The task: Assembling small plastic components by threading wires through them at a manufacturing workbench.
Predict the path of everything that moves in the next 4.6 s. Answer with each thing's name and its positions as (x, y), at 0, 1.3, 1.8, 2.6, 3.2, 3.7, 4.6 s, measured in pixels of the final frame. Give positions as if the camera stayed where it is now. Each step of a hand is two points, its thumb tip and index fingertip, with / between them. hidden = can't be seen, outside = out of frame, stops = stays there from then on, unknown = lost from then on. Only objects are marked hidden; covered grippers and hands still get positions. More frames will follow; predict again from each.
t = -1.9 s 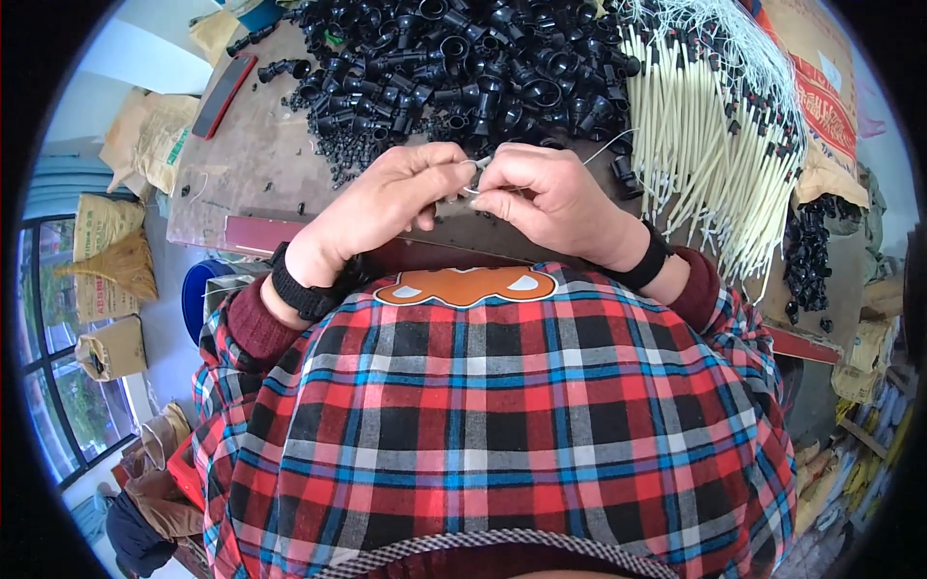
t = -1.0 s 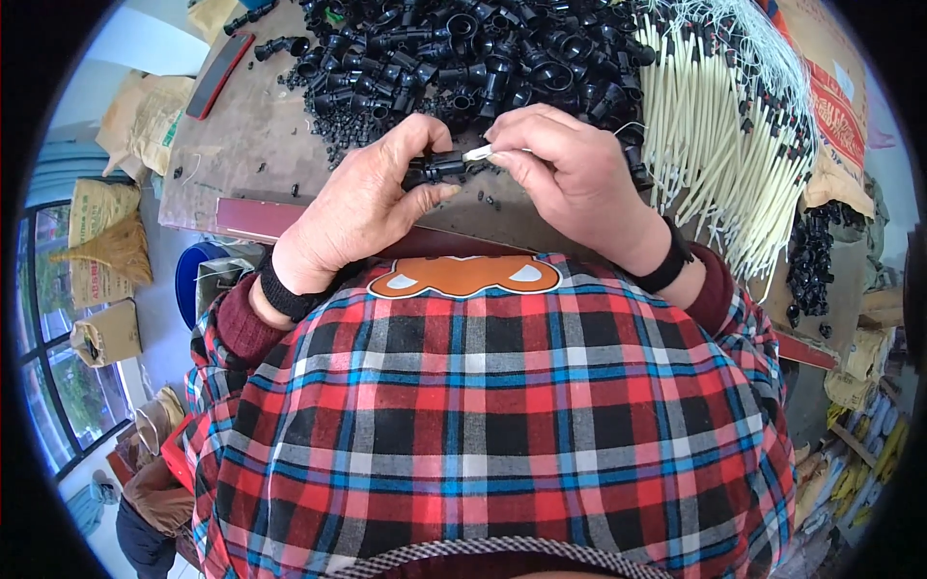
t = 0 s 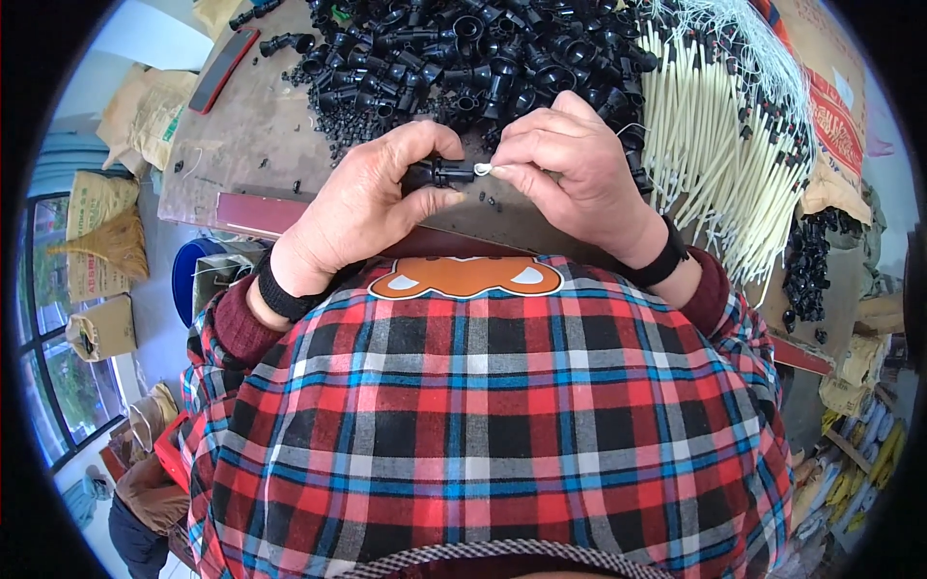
black plastic elbow fitting: (439, 172) (444, 190) (444, 185) (474, 204) (471, 213) (476, 269) (509, 190)
cream tube with white string: (479, 169) (471, 191) (468, 185) (472, 204) (467, 213) (438, 265) (463, 218)
left hand: (451, 195)/(457, 160) (460, 204)/(456, 171) (453, 205)/(452, 168) (446, 209)/(451, 196) (455, 175)/(464, 187) (461, 249)/(434, 268) (436, 163)/(436, 153)
right hand: (506, 168)/(509, 160) (503, 179)/(508, 172) (489, 196)/(495, 188) (474, 217)/(463, 130) (482, 213)/(475, 194) (493, 260)/(485, 257) (513, 155)/(505, 162)

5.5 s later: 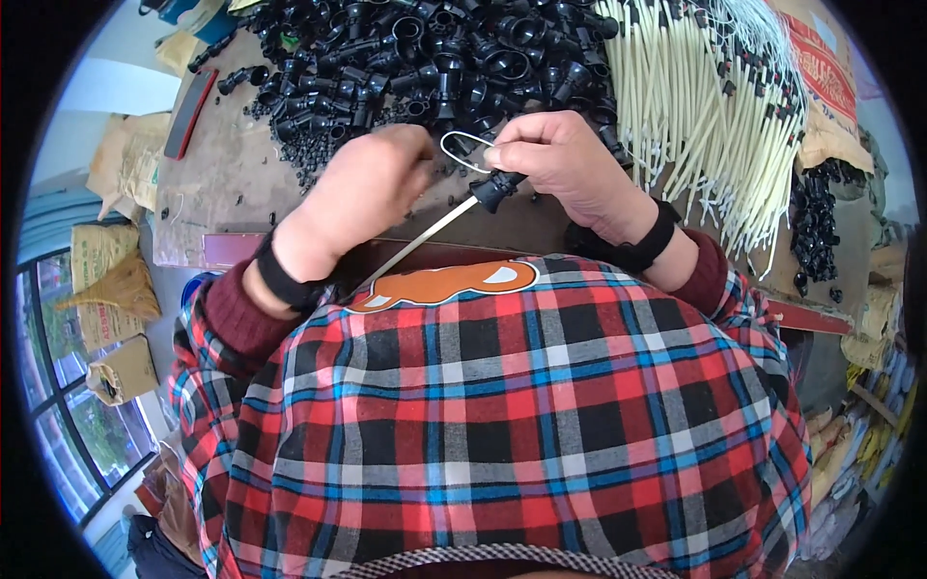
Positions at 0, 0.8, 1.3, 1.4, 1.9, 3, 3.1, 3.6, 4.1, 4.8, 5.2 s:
black plastic elbow fitting: (495, 187) (486, 189) (509, 215) (522, 228) (571, 220) (723, 169) (738, 147) (678, 162) (576, 128) hidden hidden
cream tube with white string: (443, 223) (447, 223) (474, 249) (486, 257) (562, 213) (668, 216) (648, 215) (611, 202) (603, 112) hidden hidden
left hand: (421, 168)/(423, 159) (475, 149)/(477, 128) (518, 172)/(483, 178) (534, 190)/(496, 203) (560, 218)/(518, 230) (732, 151)/(700, 188) (741, 136)/(708, 179) (727, 152)/(710, 131) (592, 97)/(594, 112) (218, 301)/(209, 284) (352, 145)/(345, 121)
right hand: (493, 156)/(486, 163) (485, 158)/(480, 149) (508, 182)/(506, 176) (521, 196)/(516, 190) (673, 149)/(653, 156) (720, 68)/(734, 121) (740, 38)/(750, 93) (730, 74)/(725, 92) (648, 70)/(664, 115) (538, 226)/(561, 235) (651, 188)/(656, 202)

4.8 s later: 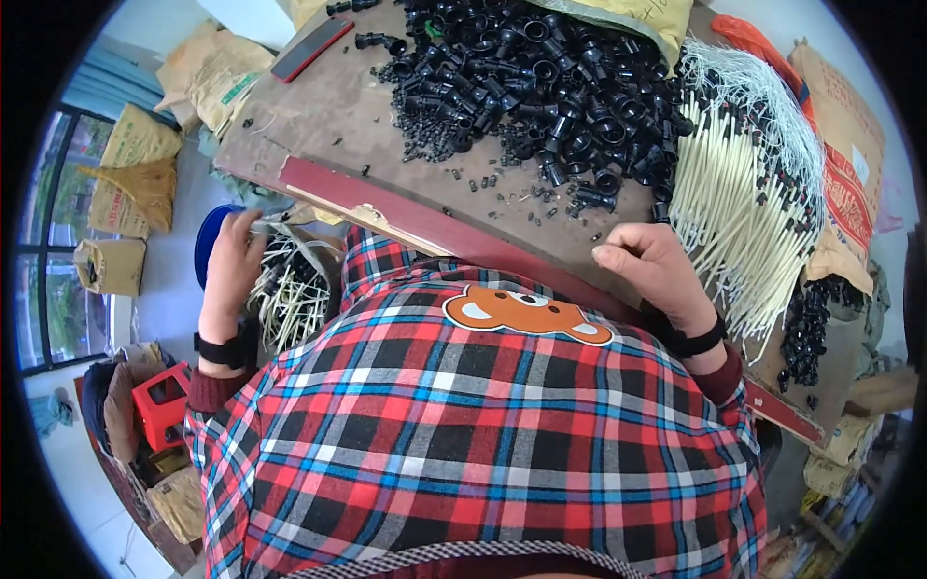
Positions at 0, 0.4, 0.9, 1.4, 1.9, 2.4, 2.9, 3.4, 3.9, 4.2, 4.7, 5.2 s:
black plastic elbow fitting: hidden (452, 129) (301, 162) (294, 209) (458, 207) (477, 185) (485, 163) (489, 166) (493, 185) (495, 195) stops
cream tube with white string: hidden hidden hidden (680, 234) (564, 159) (555, 163) (475, 174) (521, 160) (546, 186) (548, 201) (525, 198) (518, 196)
left hand: (269, 227)/(266, 208) (456, 144)/(456, 123) (296, 142)/(305, 144) (285, 207)/(301, 203) (466, 230)/(477, 199) (488, 206)/(498, 179) (487, 173)/(494, 152) (503, 176)/(508, 183) (520, 199)/(514, 205) (501, 215)/(506, 191) (506, 221)/(512, 174) (499, 217)/(506, 183)
right hand: (595, 258)/(608, 272) (681, 258)/(681, 271) (770, 238)/(771, 249) (714, 211)/(703, 204) (568, 152)/(560, 151) (578, 153)/(557, 169) (575, 142)/(556, 147) (556, 159)/(543, 164) (561, 204)/(559, 195) (590, 174)/(587, 166) (547, 204)/(544, 195) (545, 204)/(544, 196)

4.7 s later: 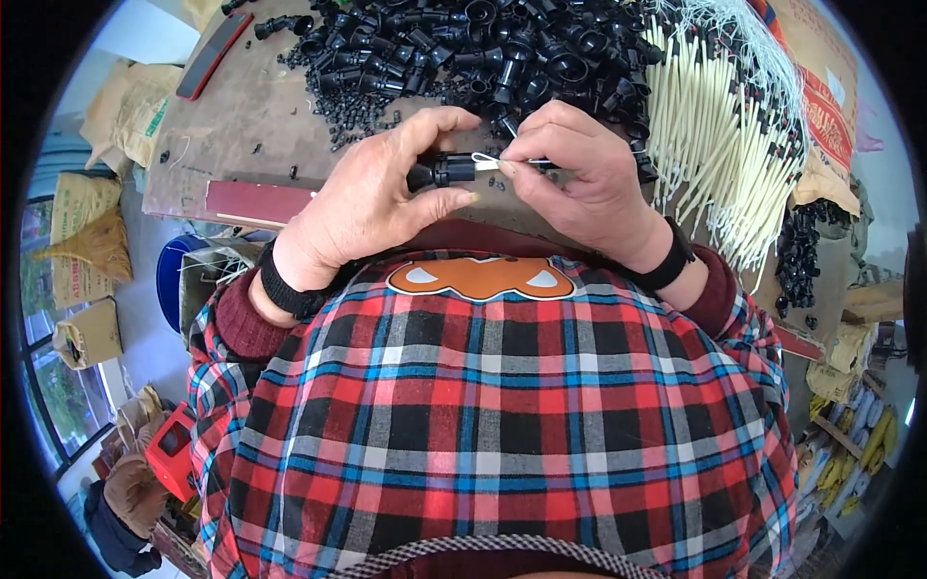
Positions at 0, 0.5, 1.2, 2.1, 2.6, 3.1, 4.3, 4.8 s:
black plastic elbow fitting: (442, 171) (447, 165) (449, 166) (491, 200) (480, 219) (475, 211) (516, 175) (512, 176)
cream tube with white string: (487, 165) (478, 164) (477, 165) (491, 200) (489, 199) (438, 215) (460, 204) (464, 203)
left hand: (469, 197)/(466, 139) (458, 192)/(460, 150) (459, 191)/(461, 151) (450, 213)/(449, 198) (467, 210)/(466, 198) (457, 150)/(474, 176) (442, 159)/(442, 146) (488, 125)/(481, 130)
right hand: (514, 168)/(510, 159) (511, 167)/(509, 159) (500, 168)/(502, 160) (490, 211)/(469, 137) (482, 211)/(478, 191) (496, 202)/(481, 192) (517, 136)/(511, 146) (514, 143)/(506, 150)

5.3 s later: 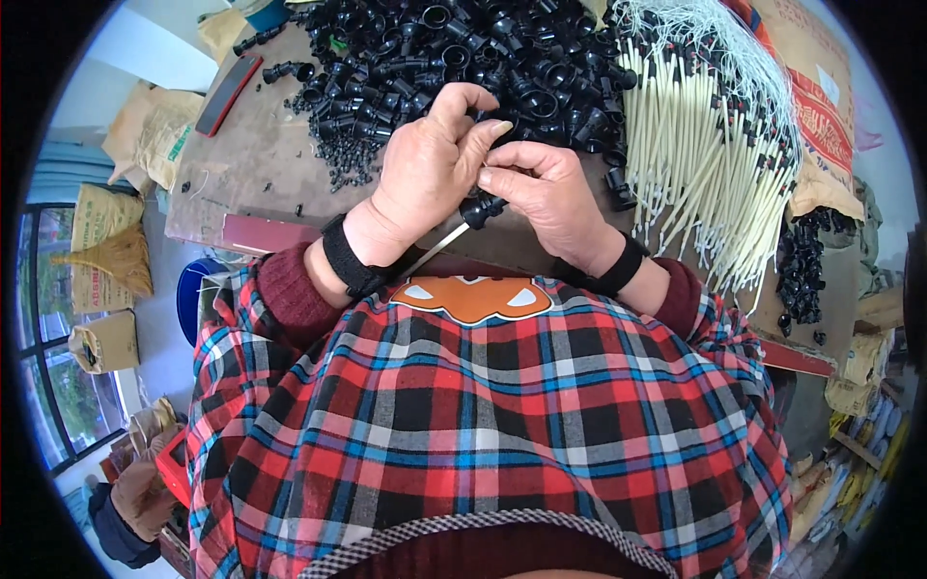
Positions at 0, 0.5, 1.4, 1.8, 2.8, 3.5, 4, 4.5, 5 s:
black plastic elbow fitting: (482, 208) (497, 205) (484, 236) (445, 214) (528, 189) (524, 183) (388, 187) hidden hidden
cream tube with white string: (449, 237) (466, 237) (450, 256) (410, 239) (491, 224) (511, 194) (390, 188) hidden hidden
left hand: (496, 129)/(481, 106) (503, 108)/(498, 102) (493, 193)/(462, 203) (454, 196)/(436, 205) (538, 206)/(552, 188) (527, 167)/(538, 172) (381, 192)/(401, 190) (280, 231)/(288, 205) (359, 138)/(370, 113)
right hand: (483, 178)/(473, 173) (498, 167)/(494, 156) (492, 206)/(487, 196) (580, 163)/(574, 164) (734, 88)/(710, 131) (544, 186)/(540, 154) (530, 231)/(514, 205) (547, 212)/(541, 193) (715, 149)/(723, 156)

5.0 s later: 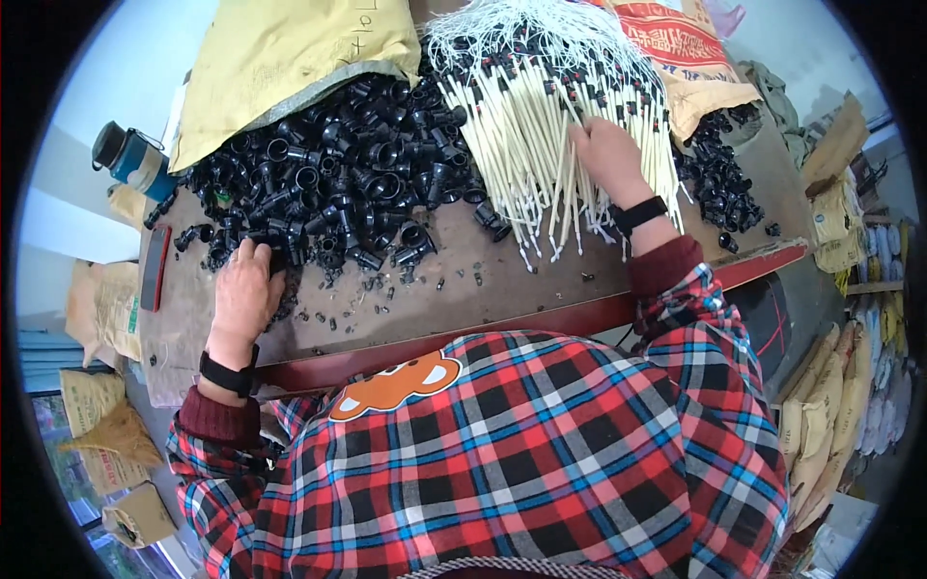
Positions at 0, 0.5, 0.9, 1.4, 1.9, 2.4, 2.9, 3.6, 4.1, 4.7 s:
black plastic elbow fitting: (265, 250) (316, 290) (327, 307) (315, 301) (315, 283) (314, 264) (326, 278) (348, 301) (353, 302) (381, 310)
cream tube with white string: hidden (402, 219) (394, 222) (385, 298) (325, 289) (322, 245) (364, 268) (369, 286) (372, 289) (386, 301)
left hand: (269, 274)/(268, 249) (326, 304)/(326, 278) (344, 318)/(342, 290) (320, 307)/(321, 284) (371, 272)/(369, 250) (316, 283)/(315, 272) (364, 279)/(372, 283) (361, 311)/(353, 283) (365, 315)/(359, 284) (368, 321)/(370, 301)
right hand: (575, 128)/(587, 129) (406, 204)/(398, 208) (392, 225)/(386, 227) (417, 286)/(446, 282) (377, 222)/(361, 222) (412, 224)/(417, 241) (381, 286)/(386, 279) (390, 263)/(383, 264) (387, 291)/(369, 272) (389, 308)/(353, 258)

